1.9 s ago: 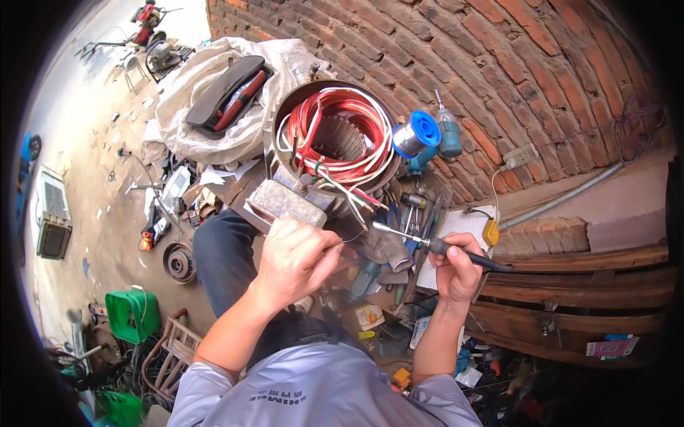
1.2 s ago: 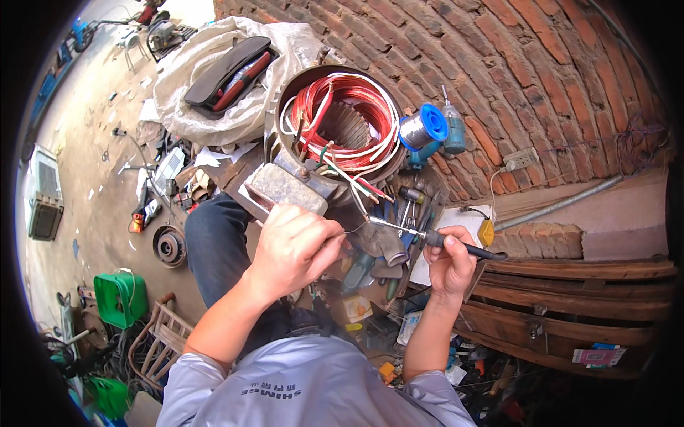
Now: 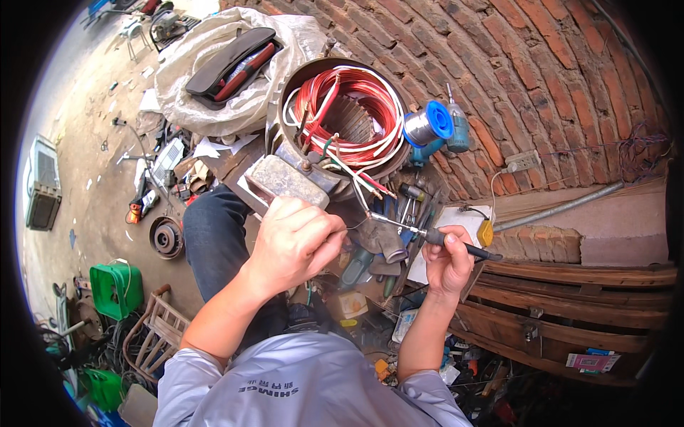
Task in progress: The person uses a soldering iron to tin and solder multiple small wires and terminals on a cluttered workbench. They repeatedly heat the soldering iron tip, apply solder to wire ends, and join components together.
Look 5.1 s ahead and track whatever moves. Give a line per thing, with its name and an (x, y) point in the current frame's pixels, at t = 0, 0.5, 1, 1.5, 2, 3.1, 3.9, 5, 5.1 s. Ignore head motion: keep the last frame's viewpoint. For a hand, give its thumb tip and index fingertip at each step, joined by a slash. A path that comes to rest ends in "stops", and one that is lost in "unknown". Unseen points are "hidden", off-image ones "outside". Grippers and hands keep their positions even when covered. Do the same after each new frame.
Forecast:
thin piece of solder wire: (356, 225) (356, 225) (356, 225) (342, 245) (343, 234) (349, 230) (349, 229) hidden hidden
right hand: (450, 236)/(443, 230) (449, 245)/(445, 234) (449, 250)/(444, 238) (449, 252)/(445, 238) (449, 250)/(446, 237) (452, 247)/(448, 235) (453, 247)/(448, 234) (458, 234)/(450, 226) (458, 231)/(450, 225)

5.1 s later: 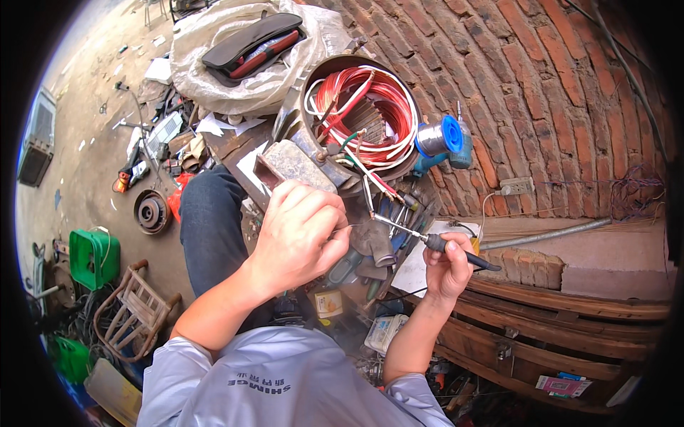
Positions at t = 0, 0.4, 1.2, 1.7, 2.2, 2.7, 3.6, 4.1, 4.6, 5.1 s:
thin piece of solder wire: hidden (356, 223) (339, 223) (350, 226) (352, 222) (354, 221) (356, 219) stops

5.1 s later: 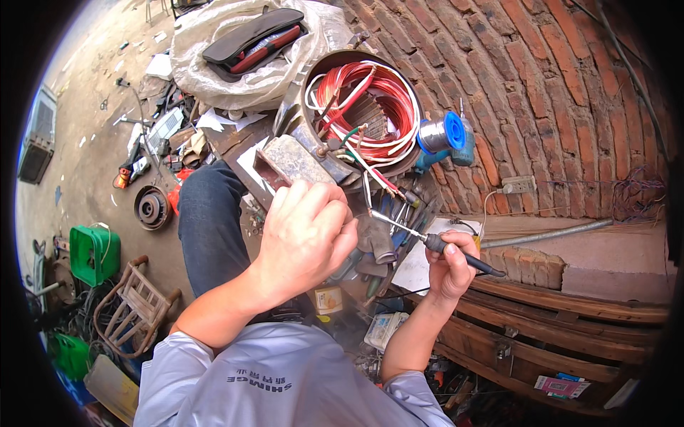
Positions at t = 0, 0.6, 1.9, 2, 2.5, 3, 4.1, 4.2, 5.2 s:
black-handled soldering iron: (437, 243) hidden (436, 243) (436, 243) (438, 244) (439, 245) (414, 246) (416, 249) (413, 261)
thin piece of solder wire: (360, 215) hidden (365, 214) (364, 214) (348, 234) (337, 223) hidden hidden hidden

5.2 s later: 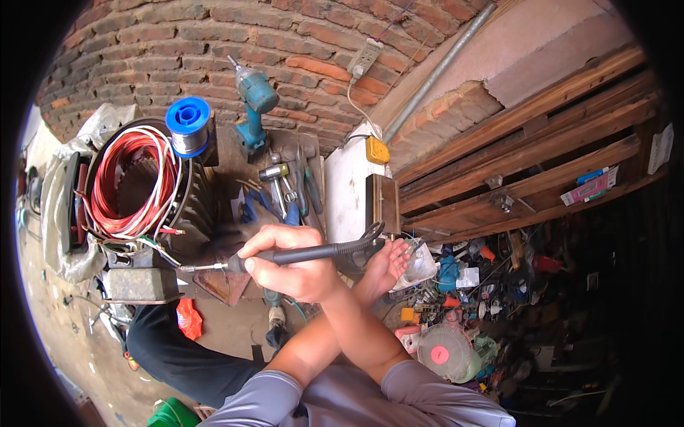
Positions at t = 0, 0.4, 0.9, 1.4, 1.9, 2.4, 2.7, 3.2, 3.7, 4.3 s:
black-handled soldering iron: (269, 257) (270, 257) (270, 256) (267, 260) (267, 254) (266, 251) (270, 245) (279, 235) (283, 234) (285, 234)
thin piece of solder wire: hidden (413, 250) (409, 247) hidden hidden hidden hidden (228, 312) (206, 339) (192, 289)
left hand: (387, 238)/(401, 239) (390, 238)/(399, 240) (393, 239)/(397, 241) (375, 296)/(382, 296) (249, 327)/(246, 324) (239, 344)/(223, 316) (247, 328)/(245, 318) (229, 328)/(226, 320) (211, 360)/(206, 355) (197, 308)/(185, 307)
right hand: (249, 266)/(244, 258) (249, 264)/(243, 256) (248, 265)/(243, 257) (253, 264)/(247, 254) (258, 257)/(251, 248) (262, 253)/(256, 243) (272, 243)/(266, 234) (288, 231)/(279, 223) (292, 232)/(283, 222) (294, 231)/(284, 221)

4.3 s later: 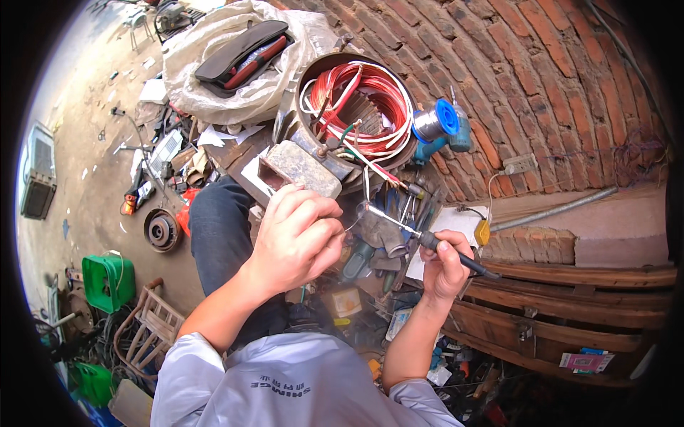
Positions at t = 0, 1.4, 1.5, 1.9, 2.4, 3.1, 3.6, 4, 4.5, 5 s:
black-handled soldering iron: (433, 242) (432, 241) (433, 241) (432, 242) (432, 242) (427, 243) (424, 241) (418, 240) (415, 236) (411, 233)
thin piece of solder wire: (354, 223) (358, 220) (359, 220) (359, 220) (360, 220) (357, 218) (356, 217) (349, 215) (331, 204) (329, 199)
left hand: (335, 238)/(335, 231) (339, 235)/(339, 227) (340, 235)/(340, 227) (341, 236)/(341, 227) (342, 234)/(341, 227) (339, 231)/(340, 224) (340, 229)/(341, 222) (333, 227)/(332, 221) (315, 215)/(311, 211) (314, 211)/(310, 208)
right hand: (443, 246)/(437, 234) (443, 246)/(438, 235) (445, 246)/(438, 234) (445, 246)/(438, 234) (443, 246)/(438, 235) (437, 245)/(431, 235) (433, 243)/(428, 234) (424, 241)/(421, 233) (412, 231)/(409, 224) (406, 227)/(405, 220)

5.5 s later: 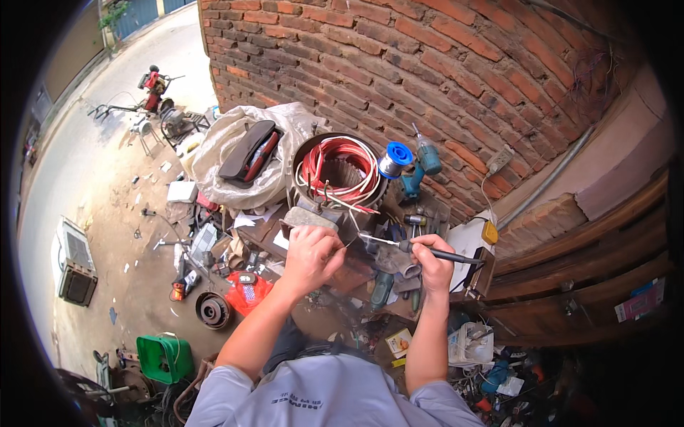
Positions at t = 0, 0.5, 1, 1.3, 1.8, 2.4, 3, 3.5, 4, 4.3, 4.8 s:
black-handled soldering iron: (415, 249) (438, 265) (444, 268) (446, 268) stops
thin piece of solder wire: (352, 241) (364, 247) (366, 246) (368, 247) (368, 247) (371, 248) (370, 247) (374, 270) (386, 265) stops
left hand: (341, 252)/(338, 248) (359, 263)/(356, 255) (358, 265)/(356, 257) (357, 265)/(357, 257) (358, 266)/(356, 258) (361, 267)/(358, 259) (362, 264)/(358, 259) (358, 295)/(365, 291) (377, 283)/(386, 285) (375, 277)/(382, 277) (375, 273)/(381, 277)
right hand: (416, 244)/(412, 242) (446, 262)/(443, 259) (452, 266)/(449, 262) (454, 266)/(450, 261) stops

